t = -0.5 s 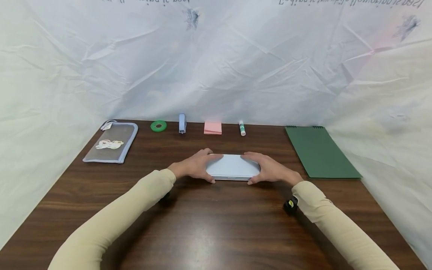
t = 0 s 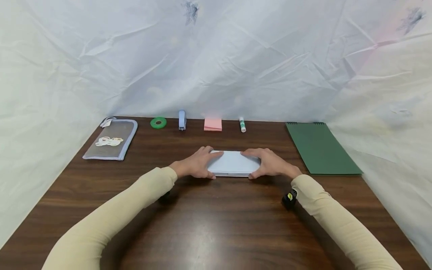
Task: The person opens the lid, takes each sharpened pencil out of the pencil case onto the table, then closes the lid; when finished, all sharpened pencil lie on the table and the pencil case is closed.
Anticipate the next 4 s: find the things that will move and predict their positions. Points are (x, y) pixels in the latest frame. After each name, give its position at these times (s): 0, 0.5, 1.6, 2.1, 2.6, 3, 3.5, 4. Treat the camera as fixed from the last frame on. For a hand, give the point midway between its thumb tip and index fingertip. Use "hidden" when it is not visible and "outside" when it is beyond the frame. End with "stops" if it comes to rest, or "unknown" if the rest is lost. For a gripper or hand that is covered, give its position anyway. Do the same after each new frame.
white pencil case: (233, 164) (234, 163) (232, 157) (232, 154) stops
left hand: (221, 165) (221, 164) (210, 156) (208, 155) (214, 160) stops
right hand: (246, 165) (248, 163) (250, 131) (249, 124) (254, 126) (258, 132) (252, 153) (253, 162)

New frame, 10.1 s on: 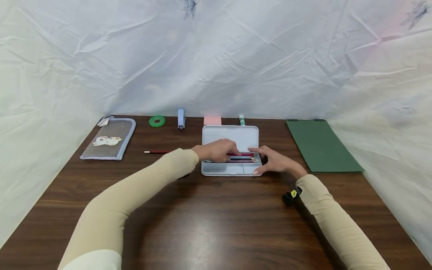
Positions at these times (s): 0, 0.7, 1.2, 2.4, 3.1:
red pencil with dark end: (240, 154) (236, 159) (225, 151) (176, 156) (179, 155)
left hand: (236, 157) (240, 158) (230, 150) (176, 156) (184, 148)

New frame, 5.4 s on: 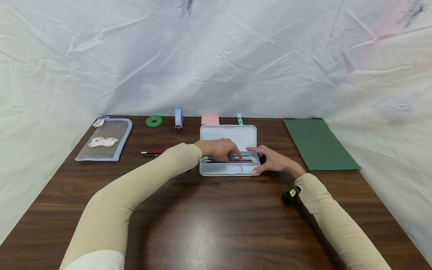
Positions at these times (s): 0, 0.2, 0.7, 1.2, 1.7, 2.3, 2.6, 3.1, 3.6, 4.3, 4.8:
dark striped pencil: (229, 160) (228, 157) (209, 153) (175, 157) (170, 160) (168, 157) (169, 157) (160, 157) (147, 156) stops
left hand: (236, 159) (237, 156) (212, 154) (177, 157) (172, 160) (169, 158) (170, 155) (192, 151) (229, 157) (236, 159) (238, 158)

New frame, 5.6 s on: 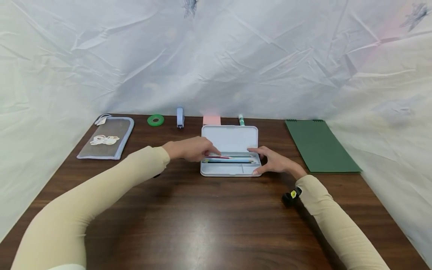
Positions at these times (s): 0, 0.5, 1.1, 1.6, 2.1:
red and white pencil: (209, 157) (179, 158) (169, 161) stops
left hand: (214, 155) (183, 159) (172, 161) (173, 159) (175, 156)

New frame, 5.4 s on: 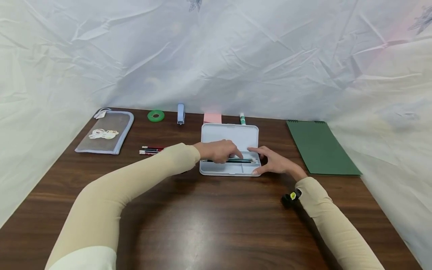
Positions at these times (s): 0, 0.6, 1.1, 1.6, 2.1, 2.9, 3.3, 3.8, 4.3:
teal pencil: (230, 160) (216, 158) (183, 158) (169, 160) (169, 158) (170, 157) (183, 157) stops
left hand: (238, 158) (224, 156) (185, 159) (172, 159) (170, 157) (171, 154) (189, 150) (231, 160) (238, 159)

